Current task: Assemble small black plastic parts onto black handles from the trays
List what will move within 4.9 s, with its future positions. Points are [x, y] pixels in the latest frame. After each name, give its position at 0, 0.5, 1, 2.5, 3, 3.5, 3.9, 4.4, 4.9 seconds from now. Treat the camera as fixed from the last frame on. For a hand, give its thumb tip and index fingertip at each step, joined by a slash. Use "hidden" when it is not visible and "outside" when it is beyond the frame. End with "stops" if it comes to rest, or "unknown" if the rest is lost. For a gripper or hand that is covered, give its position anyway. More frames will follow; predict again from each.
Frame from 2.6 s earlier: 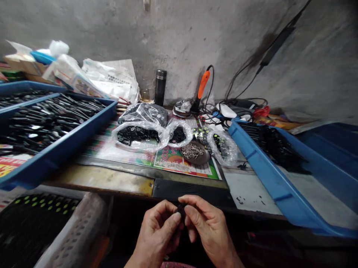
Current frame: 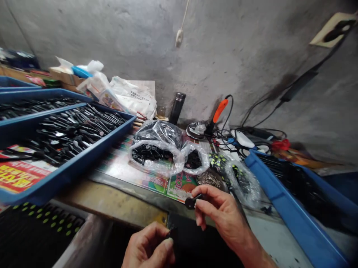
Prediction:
black plastic handle: hidden [198, 264] outside outside outside [196, 251] [193, 239] [197, 245] [195, 254]
round black plastic part with stem: [191, 203] [211, 250] [216, 266] outside [205, 261] [200, 244] [196, 232] [200, 238] [196, 245]
small metal pin: hidden hidden hidden hidden hidden hidden [215, 201] [208, 247] hidden
right hand: [195, 200]/[191, 199] [215, 241]/[212, 242] [219, 253]/[210, 248] [215, 263]/[208, 264] [221, 202]/[216, 194] [217, 199]/[212, 192] [217, 198]/[217, 202] [214, 244]/[215, 255] [210, 256]/outside

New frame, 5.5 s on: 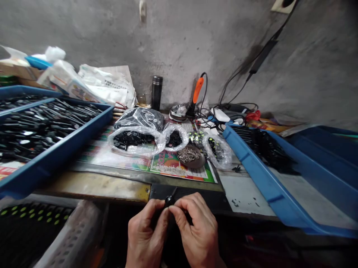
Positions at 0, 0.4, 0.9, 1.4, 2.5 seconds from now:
left hand: [171, 210]/[170, 211] [170, 210]/[170, 210] [175, 210]/[171, 217] [177, 209]/[170, 219] [180, 212]/[170, 221]
right hand: [175, 203]/[176, 215] [176, 203]/[176, 215] [166, 206]/[171, 203] [169, 200]/[174, 213] [171, 204]/[169, 210]

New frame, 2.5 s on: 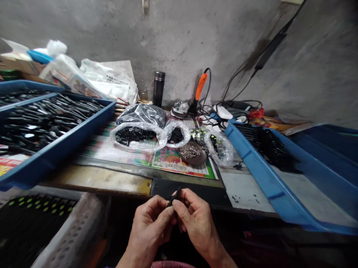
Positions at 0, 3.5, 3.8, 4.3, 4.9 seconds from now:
black plastic handle: [170, 205] [186, 193] [185, 198] [183, 203] [182, 206]
round black plastic part with stem: [174, 198] [188, 189] [187, 193] [186, 197] [184, 201]
small black and green cap: hidden [218, 164] [198, 196] [188, 202] hidden
left hand: [181, 205]/[171, 214] [194, 195]/[184, 197] [190, 200]/[182, 200] [188, 204]/[182, 204] [187, 208]/[181, 208]
right hand: [172, 198]/[170, 204] [221, 165]/[214, 163] [198, 197]/[196, 200] [188, 205]/[188, 205] [183, 207]/[188, 210]

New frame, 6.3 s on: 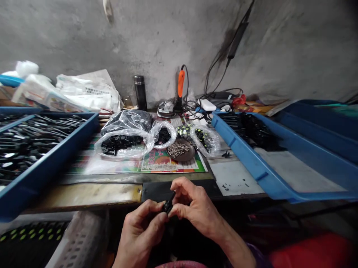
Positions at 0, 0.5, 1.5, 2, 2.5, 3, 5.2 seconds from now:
black plastic handle: [167, 209] [165, 207] [159, 203] [157, 204] [155, 204] [154, 206] hidden
round black plastic part with stem: [169, 204] [167, 202] [161, 198] [159, 199] [157, 199] [155, 201] hidden
left hand: [168, 213]/[167, 217] [168, 211]/[165, 212] [162, 204]/[159, 208] [159, 205]/[158, 208] [157, 205]/[158, 208] [154, 207]/[156, 209] unknown
right hand: [167, 211]/[171, 194] [165, 207]/[171, 196] [168, 207]/[163, 203] [163, 206]/[163, 201] [160, 204]/[163, 197] [158, 209]/[157, 204] [152, 194]/[156, 176]

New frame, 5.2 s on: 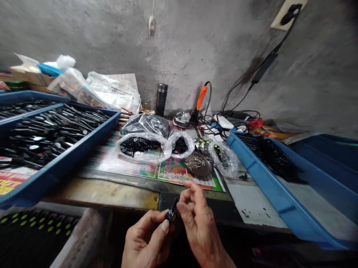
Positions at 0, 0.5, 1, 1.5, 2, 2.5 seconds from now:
right hand: [178, 208]/[181, 188] [173, 219]/[176, 213] [174, 214]/[174, 221] [174, 213]/[174, 220] [174, 215]/[174, 219] [177, 214]/[178, 221]

